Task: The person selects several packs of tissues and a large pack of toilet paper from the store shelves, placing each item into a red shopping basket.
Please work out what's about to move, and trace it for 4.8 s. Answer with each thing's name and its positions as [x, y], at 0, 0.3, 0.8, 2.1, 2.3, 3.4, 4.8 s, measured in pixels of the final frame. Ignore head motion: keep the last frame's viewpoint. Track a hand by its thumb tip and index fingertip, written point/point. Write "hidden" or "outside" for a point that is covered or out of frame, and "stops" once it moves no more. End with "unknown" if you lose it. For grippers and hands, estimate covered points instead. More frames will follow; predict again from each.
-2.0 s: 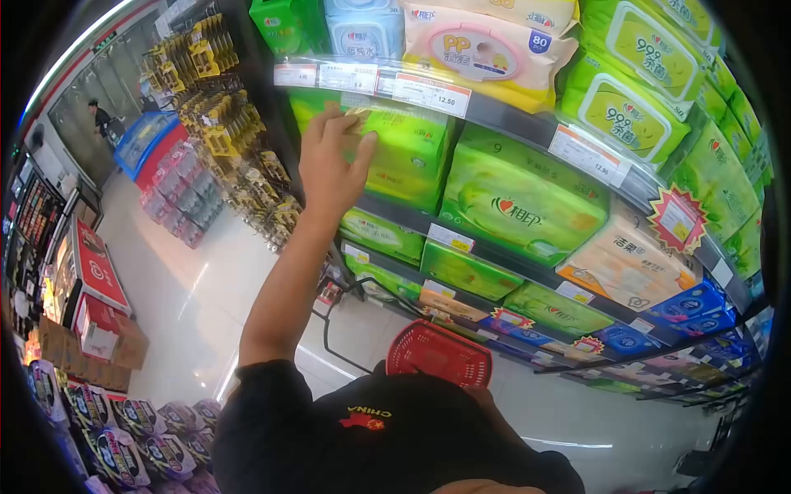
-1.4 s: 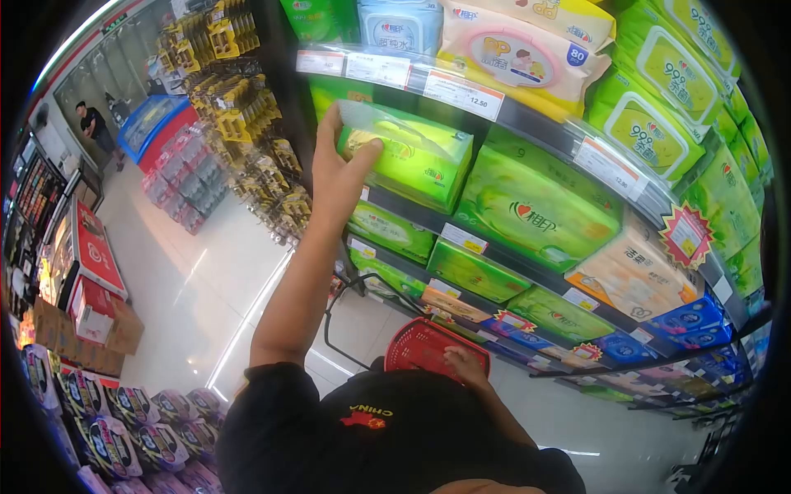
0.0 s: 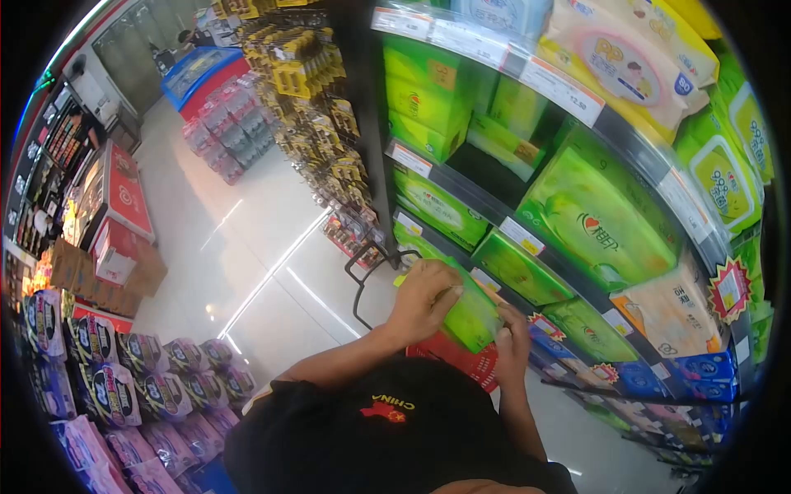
small green tissue pack: [465, 309] [462, 327] [461, 355] [438, 331] stops
left hand: [457, 292]/[459, 287] [470, 322]/[470, 318] [455, 340]/[454, 334] [394, 381]/[391, 377] [396, 375]/[392, 372] [404, 333]/[397, 333] [389, 336]/[383, 337]
right hand: [499, 330]/[502, 311] [490, 342]/[492, 332] [476, 362]/[477, 365] [438, 329]/[438, 333] [440, 331]/[439, 335] [624, 291]/[633, 276] [630, 239]/[633, 243]

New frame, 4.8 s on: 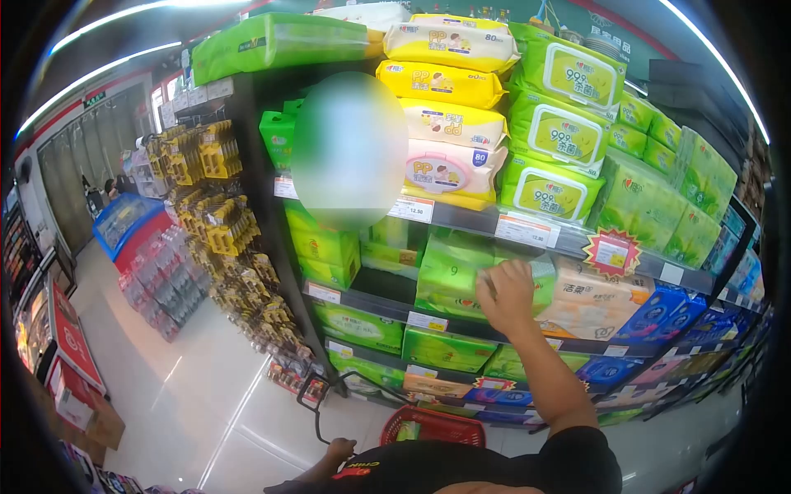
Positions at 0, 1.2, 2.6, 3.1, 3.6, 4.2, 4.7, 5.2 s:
large green tissue pack: [476, 279] [399, 417] [429, 451] [445, 449] [454, 464] stops
red shopping basket with black handle: [433, 431] [433, 431] [433, 431] [433, 431] [433, 431] [432, 441] [445, 444] [480, 449]
left hand: [357, 444]/[353, 448] [344, 430]/[348, 440] [342, 454]/[341, 461] [322, 452]/[319, 459] [323, 410]/[317, 411] [311, 393]/[305, 392] [329, 408]/[318, 398] [369, 428]/[358, 422]
right hand: [485, 278]/[489, 279] [420, 402]/[435, 409] [436, 449]/[441, 451] [444, 446]/[450, 447] [412, 454]/[417, 458] [430, 460]/[434, 464] [467, 421]/[468, 420] [612, 325]/[618, 312]

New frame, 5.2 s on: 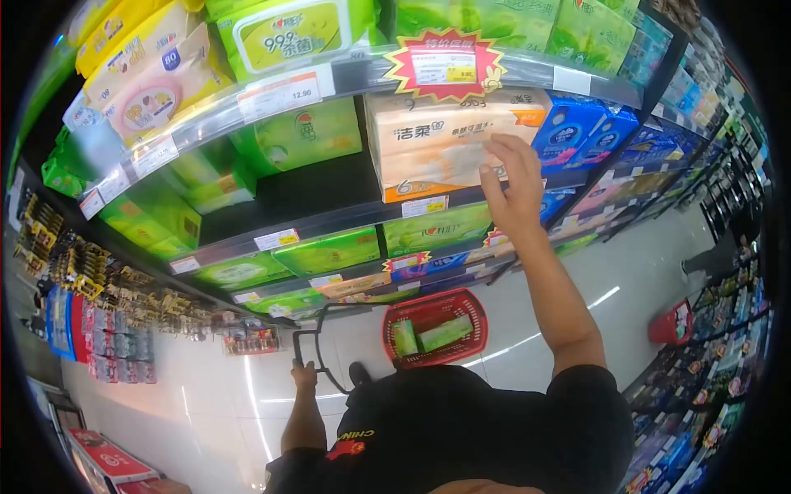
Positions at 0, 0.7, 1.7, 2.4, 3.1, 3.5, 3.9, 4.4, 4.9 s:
orange and white tissue pack: [455, 146] [455, 146] [455, 146] [448, 146] [471, 163] [470, 199] [463, 207] [485, 236] [506, 291]
red shopping basket with black handle: [434, 330] [475, 317] [478, 315] [492, 312] [479, 321] stops
left hand: [311, 362]/[301, 361] [373, 338]/[369, 335] [336, 209]/[337, 194] [393, 100]/[386, 93] [416, 168]/[422, 156] [424, 220]/[435, 215] [432, 241]/[440, 237] [446, 260]/[440, 246] [454, 292]/[455, 288]
right hand: [490, 167]/[493, 147] [414, 337]/[414, 326] [403, 353]/[409, 345] [436, 338]/[438, 330] [452, 282]/[446, 281] [515, 256]/[513, 240] [521, 260]/[526, 218] [595, 263]/[537, 222] [572, 275]/[555, 276]

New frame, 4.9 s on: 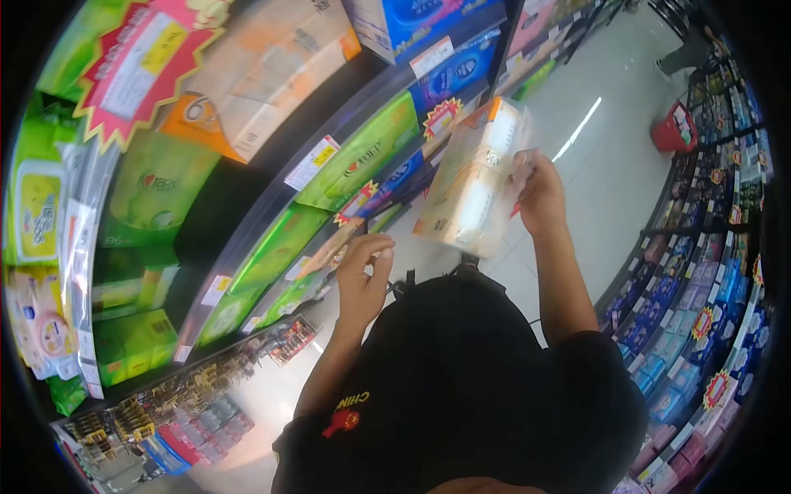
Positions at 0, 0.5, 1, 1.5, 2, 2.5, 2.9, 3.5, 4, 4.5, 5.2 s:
orange and white tissue pack: [476, 179] [522, 222] [493, 191] [489, 181] [507, 170] stops
blue Vinda tissue pack: [414, 22] [414, 22] [414, 22] [414, 22] [414, 22] [414, 22] [414, 22] [414, 22] [414, 22] outside outside
red shopping basket with black handle: [476, 200] [476, 200] [476, 200] [476, 200] [476, 200] [458, 200] [457, 201] [506, 174] [531, 160] [525, 161] [517, 161]
left hand: [391, 252]/[391, 244] [380, 294]/[376, 296] [392, 289]/[389, 293] [414, 291]/[411, 295] [367, 285]/[351, 289] [372, 282]/[366, 284] [372, 282]/[368, 280] [420, 270]/[413, 267] [457, 238]/[450, 242] [448, 241]/[443, 247] [442, 244]/[440, 250]
right hand: [540, 151]/[517, 161] [528, 200]/[527, 208] [509, 175]/[505, 180] [493, 199]/[493, 202] [492, 247]/[494, 251] [478, 249]/[482, 251] [464, 248]/[467, 245] [482, 36]/[461, 25] outside outside outside

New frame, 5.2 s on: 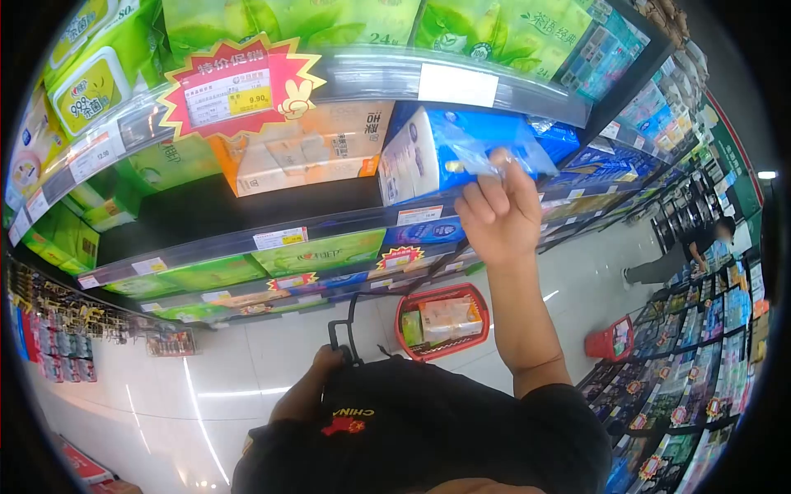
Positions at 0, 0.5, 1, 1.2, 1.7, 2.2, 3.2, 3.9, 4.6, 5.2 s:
blue Vinda tissue pack: [460, 151] [512, 254] [463, 352] [465, 370] [445, 349] [428, 324] [462, 314] stops
red shopping basket with black handle: [441, 322] [436, 330] [445, 319] [447, 319] [453, 319] [457, 319] [456, 317] [463, 315] [497, 308] [520, 299]
left hand: [341, 354]/[337, 358] [338, 353]/[333, 356] [350, 348]/[349, 353] [354, 348]/[352, 353] [367, 349]/[364, 354] [377, 356]/[374, 362] [396, 341]/[390, 348] [413, 333]/[408, 342] [472, 331]/[462, 338] [482, 320]/[477, 329]
right hand: [517, 162]/[498, 157] [617, 297]/[600, 312] [472, 348]/[468, 354] [480, 359]/[478, 364] [471, 346]/[467, 351] [478, 319]/[473, 323] [425, 336]/[425, 333] [411, 336]/[409, 336] [474, 339]/[472, 332] [504, 325]/[504, 326]

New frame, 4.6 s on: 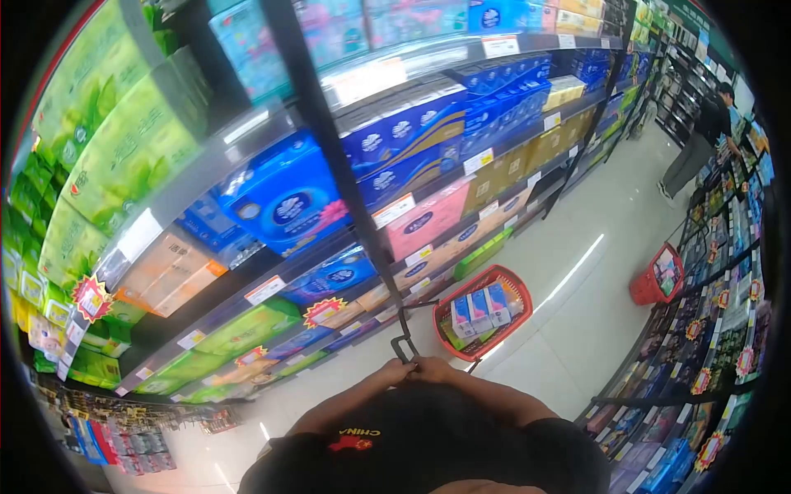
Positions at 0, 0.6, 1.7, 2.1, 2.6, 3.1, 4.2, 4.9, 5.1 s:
red shopping basket with black handle: [482, 312] [519, 285] [529, 235] [552, 229] [579, 223] [587, 214] [603, 184] [624, 178] [624, 178]
left hand: [416, 364]/[413, 371] [430, 347]/[430, 357] [478, 260]/[468, 266] [506, 262]/[497, 270] [511, 269]/[501, 278] [513, 256]/[508, 267] [527, 223]/[523, 233] [575, 222]/[572, 230] [577, 219]/[576, 226]
right hand: [407, 377]/[414, 365] [449, 349]/[458, 347] [478, 274]/[485, 282] [508, 273]/[515, 282] [540, 270]/[544, 277] [558, 260]/[562, 268] [587, 214]/[589, 221] [609, 209]/[609, 217] [611, 213]/[609, 222]

